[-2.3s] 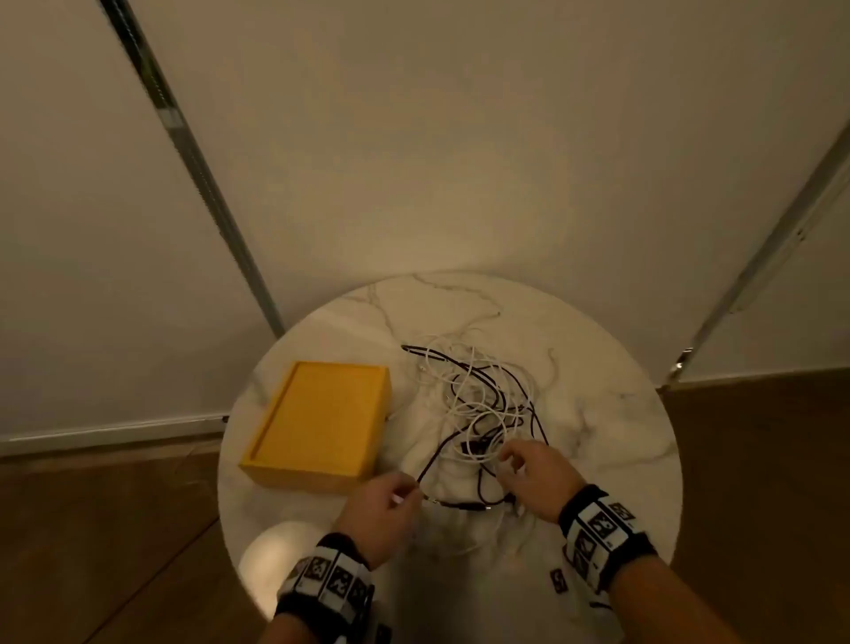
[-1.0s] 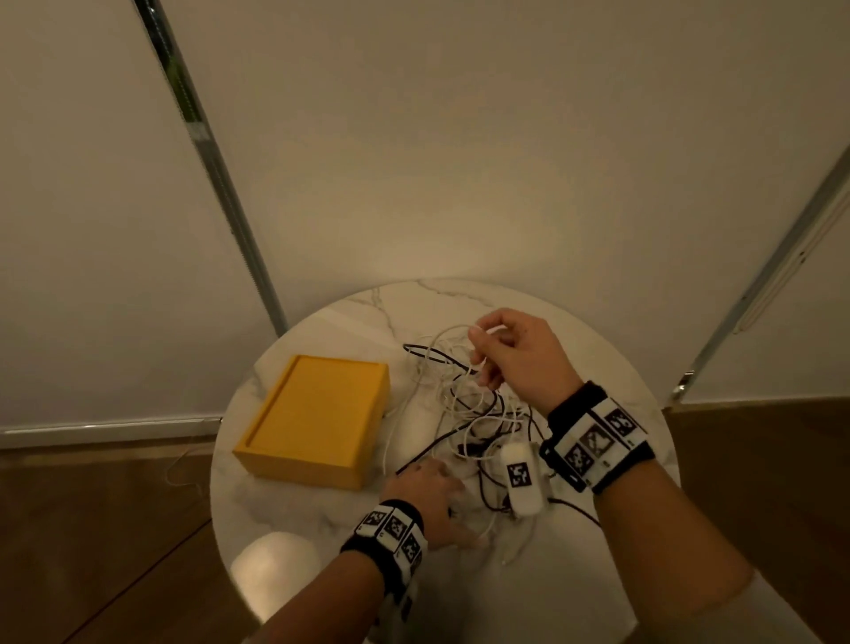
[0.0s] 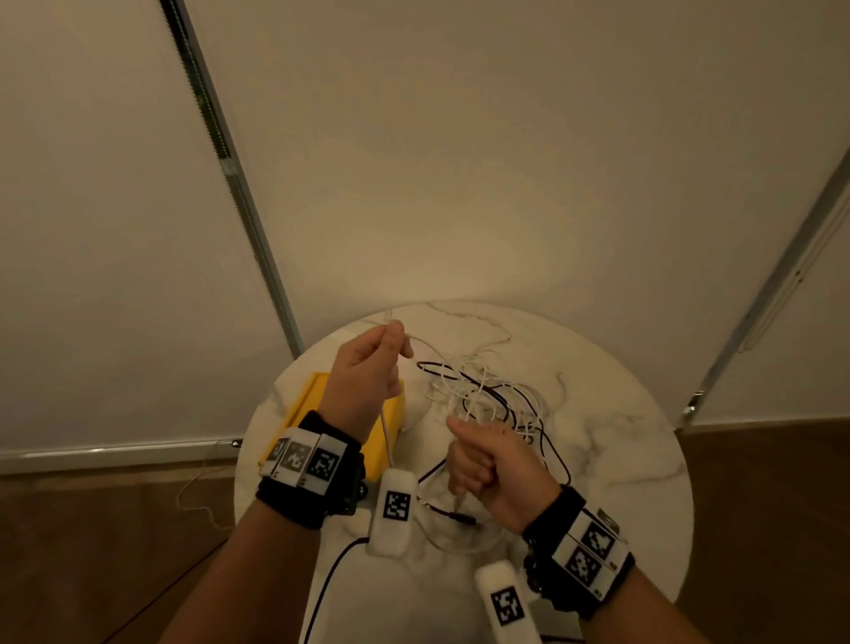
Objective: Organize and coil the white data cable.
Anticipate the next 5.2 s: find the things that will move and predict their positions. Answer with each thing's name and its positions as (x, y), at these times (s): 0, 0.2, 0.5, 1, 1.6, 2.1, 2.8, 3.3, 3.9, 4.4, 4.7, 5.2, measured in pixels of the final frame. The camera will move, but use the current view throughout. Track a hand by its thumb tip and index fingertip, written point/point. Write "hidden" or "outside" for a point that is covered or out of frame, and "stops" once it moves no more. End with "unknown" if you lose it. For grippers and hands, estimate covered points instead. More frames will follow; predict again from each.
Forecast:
white data cable: (445, 398) (449, 400) (478, 414) (479, 446) (490, 434) (498, 436) (507, 444) (509, 444) (492, 438) (478, 451) (484, 456) (492, 457)
left hand: (391, 323)/(405, 358) (394, 333)/(415, 363) (459, 409)/(472, 396) (472, 435)/(495, 437) (473, 424)/(490, 422) (474, 440)/(484, 427) (511, 472)/(503, 468) (498, 469)/(485, 454) (509, 474)/(511, 478) (466, 451)/(464, 442) (462, 453)/(472, 449) (468, 441)/(482, 443)
right hand: (443, 421)/(490, 462) (457, 413)/(494, 457) (488, 392)/(486, 440) (467, 441)/(469, 500) (483, 419)/(470, 482) (510, 405)/(468, 403) (529, 398)/(508, 417) (536, 400)/(518, 407) (498, 412)/(482, 449) (435, 486)/(459, 485) (448, 481)/(466, 485) (459, 471)/(467, 487)

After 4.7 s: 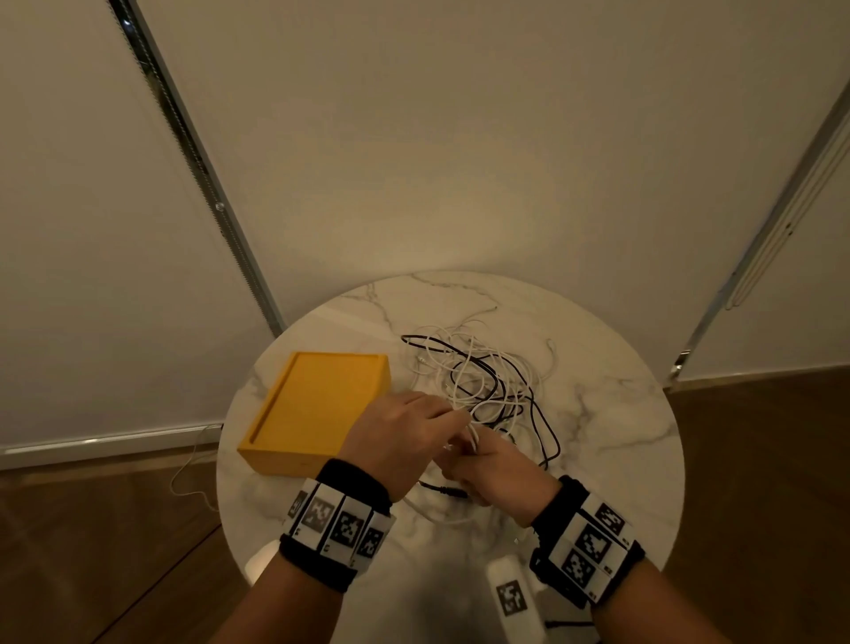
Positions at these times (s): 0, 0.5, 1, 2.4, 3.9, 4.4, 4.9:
white data cable: (471, 430) (480, 432) (480, 424) (555, 403) (472, 425) (483, 410) (490, 412)
left hand: (448, 429)/(459, 424) (455, 416)/(469, 417) (444, 405)/(470, 402) (458, 452)/(456, 478) (474, 424)/(478, 421) (473, 404)/(475, 395) (471, 392)/(496, 382)
right hand: (435, 458)/(454, 462) (446, 447)/(455, 464) (454, 415)/(425, 422) (592, 348)/(584, 350) (452, 443)/(436, 408) (475, 450)/(449, 410) (474, 467)/(483, 449)

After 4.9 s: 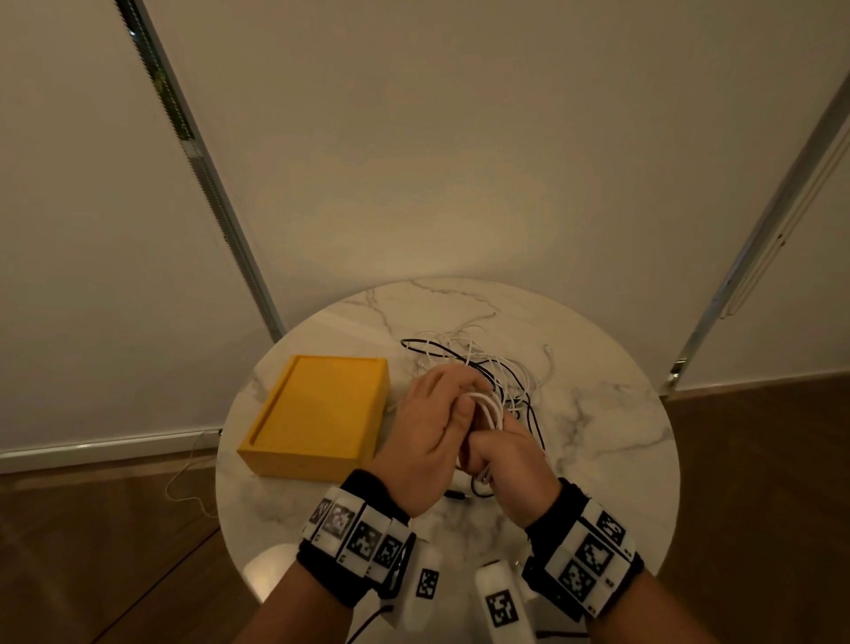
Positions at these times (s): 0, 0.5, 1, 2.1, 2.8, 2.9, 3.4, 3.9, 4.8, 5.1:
white data cable: (487, 412) (491, 427) (505, 421) (474, 435) (475, 430) (479, 433) (474, 441) (496, 443) (491, 442) (500, 427)
left hand: (469, 392)/(493, 382) (476, 402)/(472, 352) (504, 474)/(494, 481) (450, 433)/(452, 433) (428, 417)/(444, 383) (426, 420)/(444, 387) (451, 420)/(454, 409) (463, 444)/(477, 426) (494, 448)/(504, 423) (505, 446)/(496, 449)
right hand: (471, 465)/(480, 447) (466, 454)/(464, 430) (495, 393)/(494, 392) (422, 478)/(460, 436) (453, 418)/(432, 400) (455, 416)/(438, 395) (461, 410)/(437, 392) (493, 399)/(471, 413) (495, 383)/(480, 395) (517, 382)/(484, 397)

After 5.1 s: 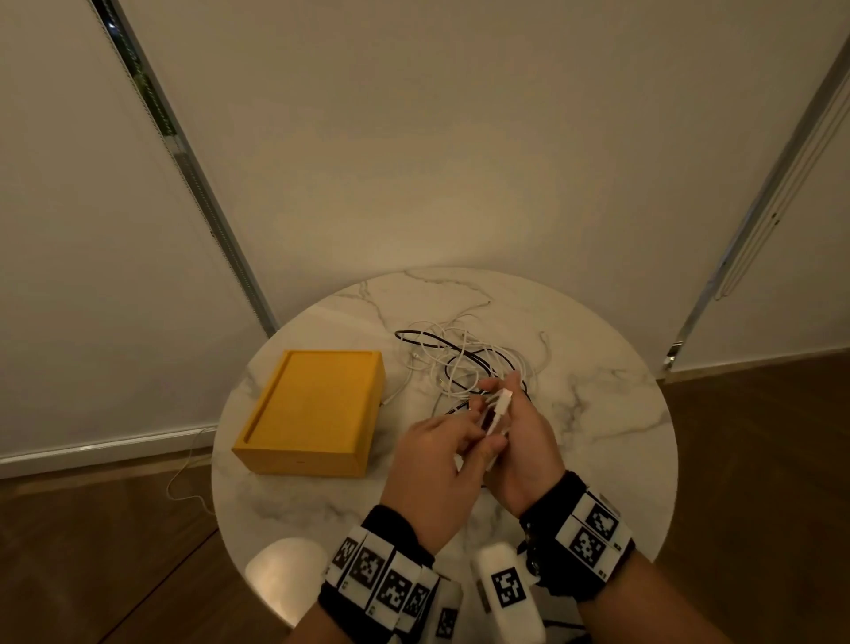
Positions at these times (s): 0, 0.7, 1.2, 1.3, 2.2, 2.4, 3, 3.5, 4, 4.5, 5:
white data cable: (495, 416) (494, 405) (487, 432) (490, 436) (486, 423) (477, 415) (521, 421) (554, 427) (539, 415) (511, 377) (516, 315)
left hand: (500, 434)/(492, 438) (488, 458)/(493, 464) (481, 463)/(486, 439) (473, 464)/(485, 453) (469, 455)/(483, 459) (448, 456)/(478, 441) (483, 431)/(485, 423) (473, 431)/(470, 411) (479, 398)/(478, 396) (475, 346)/(477, 346) (424, 268)/(422, 267)
right hand: (512, 369)/(478, 386) (456, 406)/(459, 382) (487, 378)/(473, 400) (495, 380)/(481, 403) (475, 375)/(464, 371) (465, 382)/(450, 369) (536, 380)/(520, 393) (544, 404)/(544, 393) (519, 399)/(516, 387) (486, 384)/(500, 354) (500, 318)/(499, 329)

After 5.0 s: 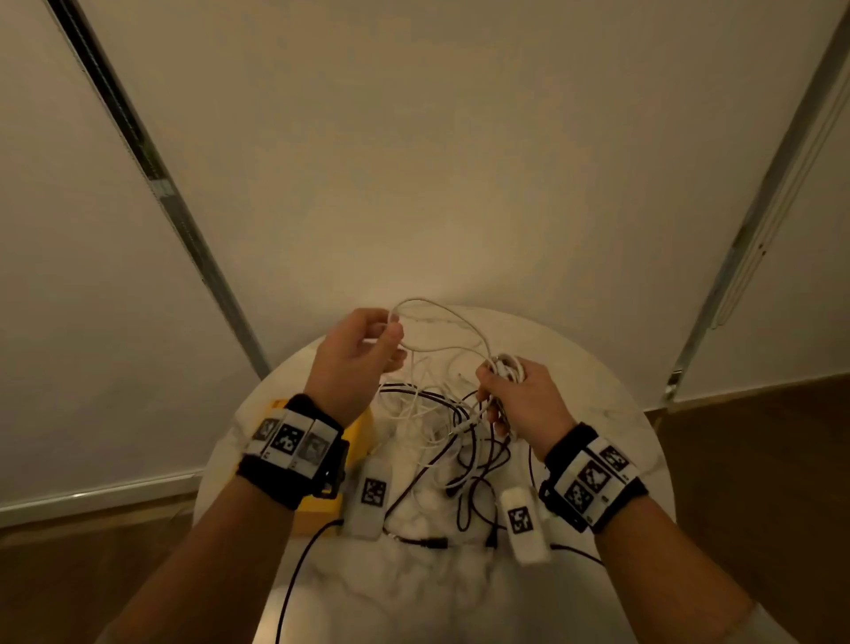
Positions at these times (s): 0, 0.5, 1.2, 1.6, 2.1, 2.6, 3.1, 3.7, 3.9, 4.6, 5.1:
white data cable: (494, 369) (500, 276) (479, 232) (527, 203) (479, 246) (500, 315) (470, 406) (500, 355) (497, 340) (515, 343) (539, 251)
black cable: (461, 454) (476, 452) (476, 431) (476, 448) (488, 467) (488, 467) (462, 471) (464, 454) (462, 445) (441, 452) (456, 469)
left hand: (398, 326)/(397, 324) (473, 528)/(461, 489) (455, 395)/(456, 411) (425, 461)/(443, 443) (470, 396)/(450, 352) (457, 400)/(464, 405) (436, 354)/(441, 374) (478, 460)/(485, 441) (448, 415)/(471, 413) (418, 425)/(421, 452) (411, 489)/(403, 506)
right hand: (480, 370)/(479, 382) (470, 259)/(467, 270) (448, 211)/(440, 228) (502, 162)/(487, 178) (439, 226)/(432, 246) (471, 288)/(464, 284) (437, 412)/(440, 421) (460, 338)/(469, 338) (458, 321)/(463, 321) (480, 327)/(484, 336) (510, 215)/(507, 235)

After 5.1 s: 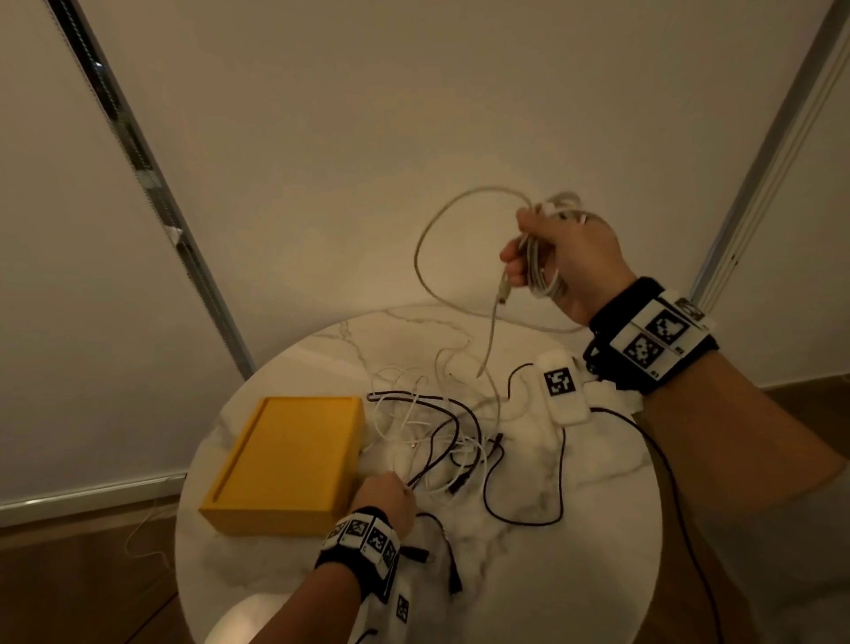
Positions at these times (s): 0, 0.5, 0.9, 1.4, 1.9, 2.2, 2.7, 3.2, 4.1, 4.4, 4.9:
white data cable: (546, 250) (576, 151) (521, 236) (483, 317) (495, 396) (522, 435) (491, 462) (469, 506) (505, 457) (498, 463) (483, 457)
left hand: (405, 488)/(397, 505) (410, 497)/(404, 515) (407, 416)/(404, 400) (457, 408)/(456, 399) (345, 417)/(361, 441) (342, 458)/(325, 472) (442, 468)/(470, 446) (378, 410)/(388, 420) (484, 482)/(507, 478) (500, 505)/(501, 469) (485, 500)/(490, 475)
right hand: (519, 214)/(515, 233) (566, 88)/(557, 115) (499, 190)/(492, 210) (464, 284)/(458, 294) (472, 377)/(471, 386) (491, 393)/(467, 397) (475, 416)/(456, 421) (431, 480)/(418, 498) (494, 411)/(491, 416) (515, 411)/(486, 424) (505, 418)/(477, 410)

